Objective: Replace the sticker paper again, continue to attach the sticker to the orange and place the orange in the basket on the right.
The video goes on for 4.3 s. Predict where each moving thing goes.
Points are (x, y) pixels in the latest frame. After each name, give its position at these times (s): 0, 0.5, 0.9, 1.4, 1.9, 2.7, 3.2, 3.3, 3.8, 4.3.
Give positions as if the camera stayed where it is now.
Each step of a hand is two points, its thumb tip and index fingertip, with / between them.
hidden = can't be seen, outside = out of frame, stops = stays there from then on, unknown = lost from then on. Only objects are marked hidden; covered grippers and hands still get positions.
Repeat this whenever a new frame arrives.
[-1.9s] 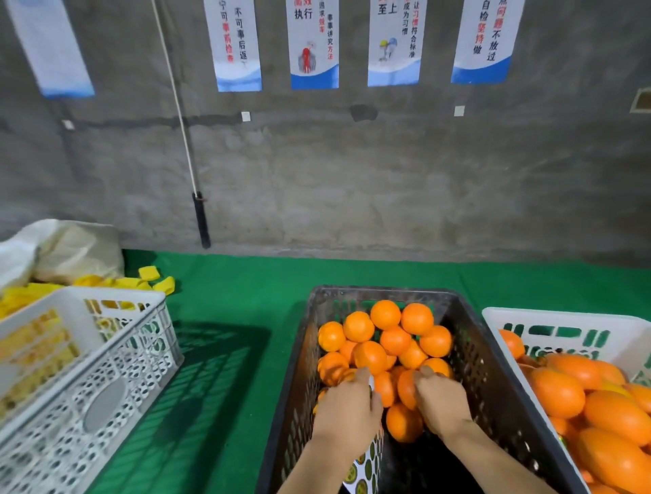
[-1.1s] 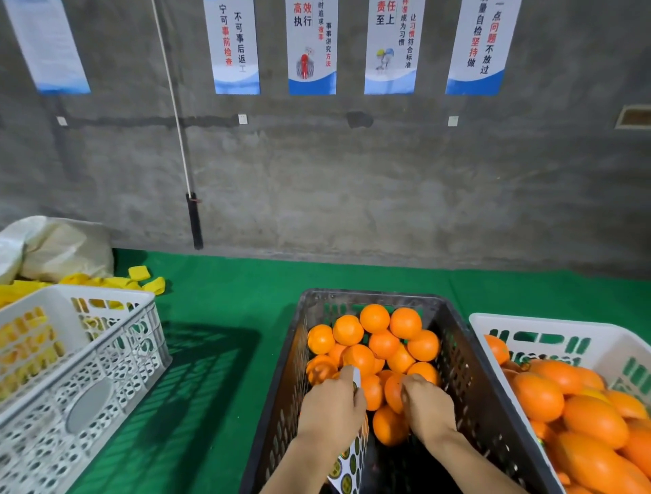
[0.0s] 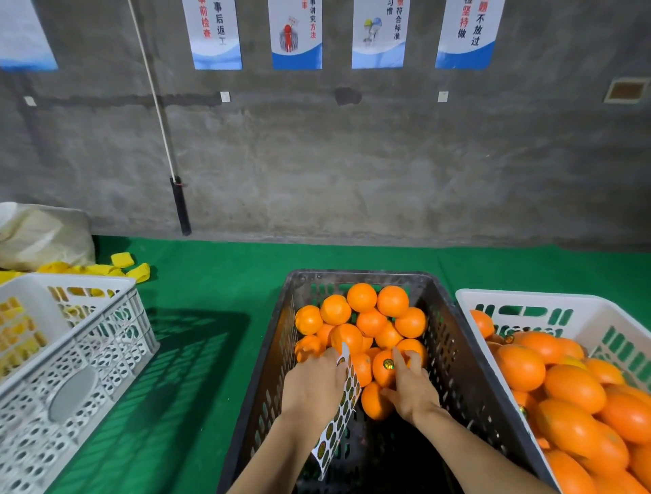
sheet of round stickers: (338, 413) (336, 340) (344, 375) (340, 383) (353, 402) (347, 416) (344, 414) (341, 412) (352, 416) (355, 400)
orange: (386, 368) (438, 335) outside outside stops
left hand: (343, 357)/(336, 357) (321, 340)/(321, 345) (330, 352)/(327, 354) (319, 349)/(334, 358) (345, 371)/(361, 370) (341, 352)/(348, 373) (336, 355)/(331, 375) (337, 357)/(335, 373) (340, 354)/(347, 370) (322, 349)/(319, 371)
right hand: (384, 388)/(396, 346) (406, 304)/(408, 318) (556, 342)/(511, 326) (413, 324)/(416, 311) (352, 361)/(355, 337) (349, 368)/(348, 358) (346, 370)/(345, 356) (348, 370)/(345, 360) (346, 364)/(345, 349) (345, 365)/(344, 369)

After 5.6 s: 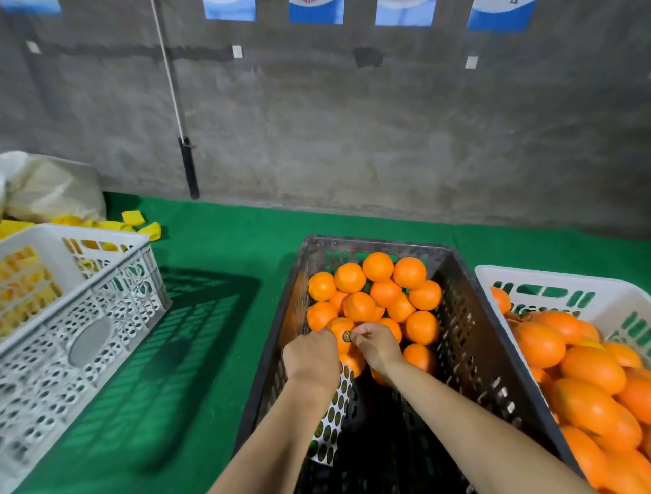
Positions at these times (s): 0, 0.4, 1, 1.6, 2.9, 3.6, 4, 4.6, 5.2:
sheet of round stickers: (334, 418) (335, 417) (334, 418) (350, 376) (371, 362) (370, 363) (358, 362) (358, 355) (328, 397)
orange: (341, 334) (342, 334) (340, 333) (424, 305) outside stops
left hand: (314, 352)/(319, 337) (319, 351)/(323, 338) (317, 352)/(324, 344) (338, 329)/(342, 322) (342, 311)/(353, 323) (357, 327)/(357, 335) (351, 330)/(352, 345) (352, 325)/(356, 334) (322, 333)/(321, 321)
right hand: (355, 338)/(349, 342) (346, 336)/(363, 337) (327, 339)/(351, 332) (437, 292)/(409, 319) (371, 325)/(371, 313) (363, 330)/(358, 328) (365, 330)/(360, 340) (366, 331)/(362, 335) (392, 332)/(407, 355)

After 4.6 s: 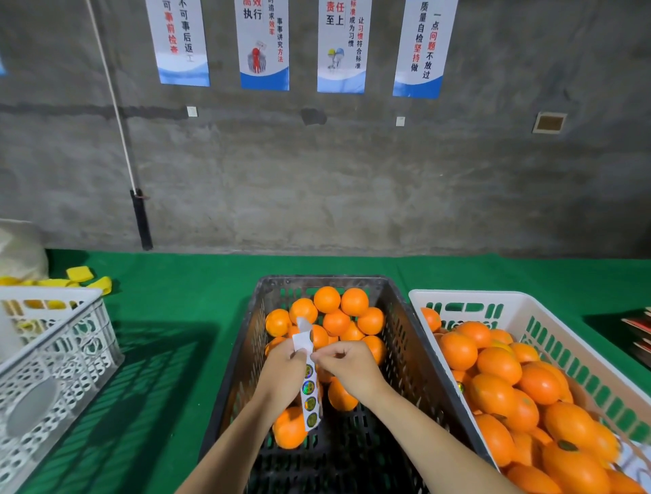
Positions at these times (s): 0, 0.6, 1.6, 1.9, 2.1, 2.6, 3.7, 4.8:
sheet of round stickers: (308, 377) (284, 421) (284, 417) (285, 419) (285, 418) (283, 390) (292, 405) (305, 380)
orange: (343, 394) (343, 394) (341, 391) (341, 391) (342, 392) (334, 391) (541, 378) (564, 418)
left hand: (301, 351)/(306, 359) (276, 362)/(275, 352) (271, 355)/(273, 344) (270, 358)/(273, 344) (275, 355)/(276, 347) (271, 349)/(273, 335) (279, 361)/(288, 354) (291, 347)/(302, 354)
right hand: (314, 354)/(310, 357) (339, 354)/(353, 373) (349, 399)/(351, 394) (343, 398)/(346, 376) (347, 410)/(356, 375) (334, 405)/(349, 399) (479, 313)/(473, 319) (308, 363)/(309, 345)

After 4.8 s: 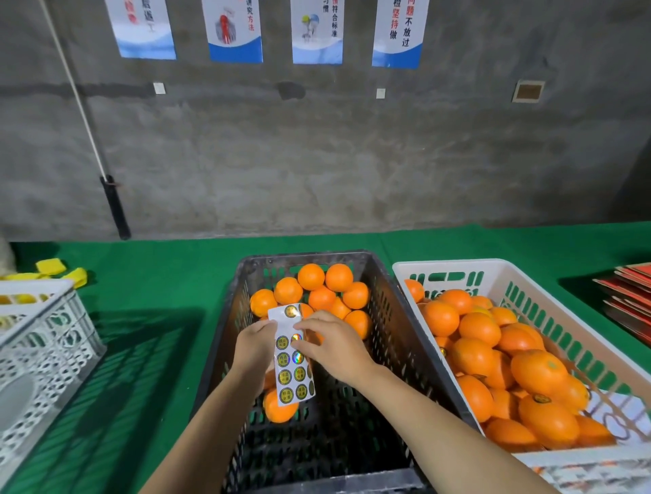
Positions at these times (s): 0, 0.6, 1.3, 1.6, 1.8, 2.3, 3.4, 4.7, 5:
sheet of round stickers: (291, 356) (288, 366) (286, 386) (287, 386) (288, 383) (254, 316) (263, 323) (338, 322) (437, 289)
orange: (280, 407) (280, 407) (280, 407) (280, 407) (280, 407) (280, 407) (279, 404) (386, 318) (486, 313)
left hand: (275, 325)/(287, 331) (288, 324)/(281, 342) (291, 325)/(291, 346) (290, 327)/(290, 347) (280, 322)/(286, 328) (243, 323)/(242, 294) (254, 319)/(254, 318) (315, 289)/(311, 300) (413, 263)/(405, 271)
right hand: (293, 340)/(293, 322) (298, 327)/(300, 316) (302, 332)/(310, 354) (300, 331)/(307, 352) (305, 330)/(304, 347) (293, 383)/(306, 390) (299, 405)/(282, 389) (374, 339)/(388, 308) (467, 332)/(483, 306)

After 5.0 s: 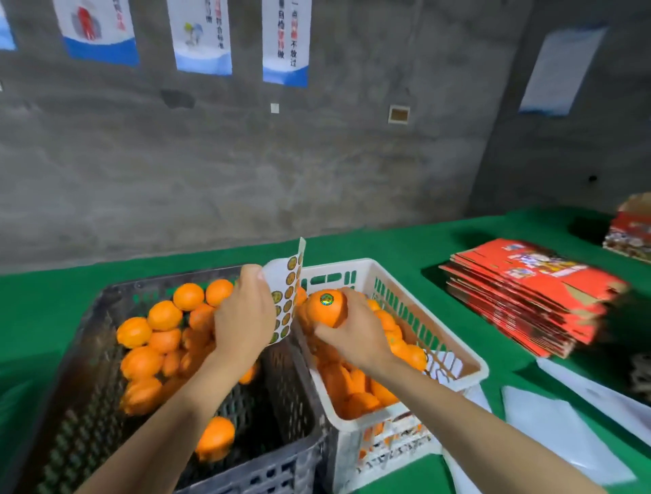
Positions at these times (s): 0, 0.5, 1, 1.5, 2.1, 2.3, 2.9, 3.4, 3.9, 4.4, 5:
sheet of round stickers: (285, 293) (336, 280) (322, 294) (313, 290) (289, 288) (296, 284) (298, 289) (305, 296) (296, 295) (261, 283) (149, 378)
orange: (327, 308) (405, 297) hidden hidden hidden hidden hidden hidden hidden hidden hidden
orange: hidden hidden hidden hidden hidden hidden hidden hidden (335, 266) (222, 432) (222, 432)
left hand: (260, 273)/(258, 281) (308, 265)/(309, 281) (300, 285)/(304, 297) (294, 286)/(304, 293) (267, 293)/(278, 294) (275, 288)/(286, 290) (273, 287)/(287, 288) (281, 289)/(290, 298) (268, 293)/(281, 300) (229, 272)/(245, 270) (147, 330)/(136, 371)
right hand: (315, 326)/(329, 302) (390, 318)/(395, 290) (345, 366)/(329, 325) (352, 316)/(343, 303) (315, 327)/(303, 300) (314, 327)/(302, 297) (344, 290)/(340, 280) (333, 360)/(321, 325) (342, 272)/(337, 253) (303, 266)/(294, 255) (152, 364)/(161, 341)

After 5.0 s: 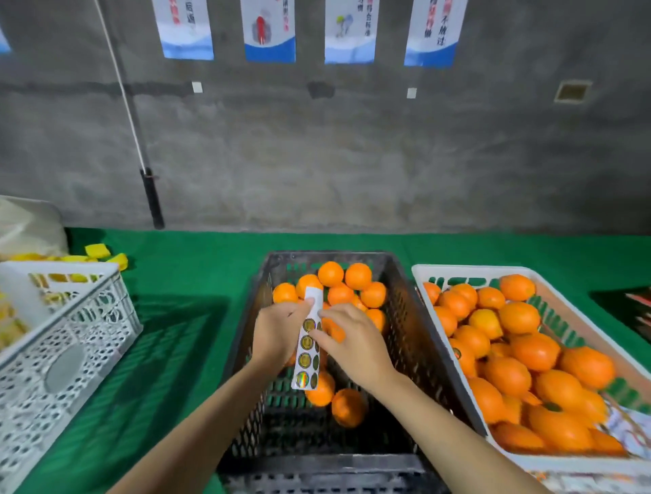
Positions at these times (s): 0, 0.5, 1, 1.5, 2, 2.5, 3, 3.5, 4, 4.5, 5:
sheet of round stickers: (308, 341) (328, 333) (317, 336) (320, 321) (324, 320) (324, 321) (324, 324) (322, 326) (307, 333) (314, 337) (315, 328)
orange: (349, 406) (349, 406) (349, 406) (347, 408) (347, 409) (347, 419) (354, 418) (362, 415) (411, 274) (484, 333) (484, 333)
left hand: (312, 299)/(299, 332) (333, 303)/(323, 329) (302, 304)/(296, 328) (305, 312)/(298, 316) (309, 314)/(304, 313) (309, 314)/(306, 313) (310, 315)/(306, 313) (305, 317)/(302, 315) (301, 310)/(298, 311) (295, 313)/(300, 314) (309, 303)/(319, 313)
right hand: (313, 330)/(319, 311) (334, 324)/(335, 316) (337, 330)/(341, 339) (352, 392)/(354, 400) (349, 397)/(358, 403) (344, 418)/(352, 400) (347, 424)/(354, 395) (346, 411)/(362, 406) (430, 272)/(403, 278) (399, 278)/(390, 280) (318, 324)/(319, 305)

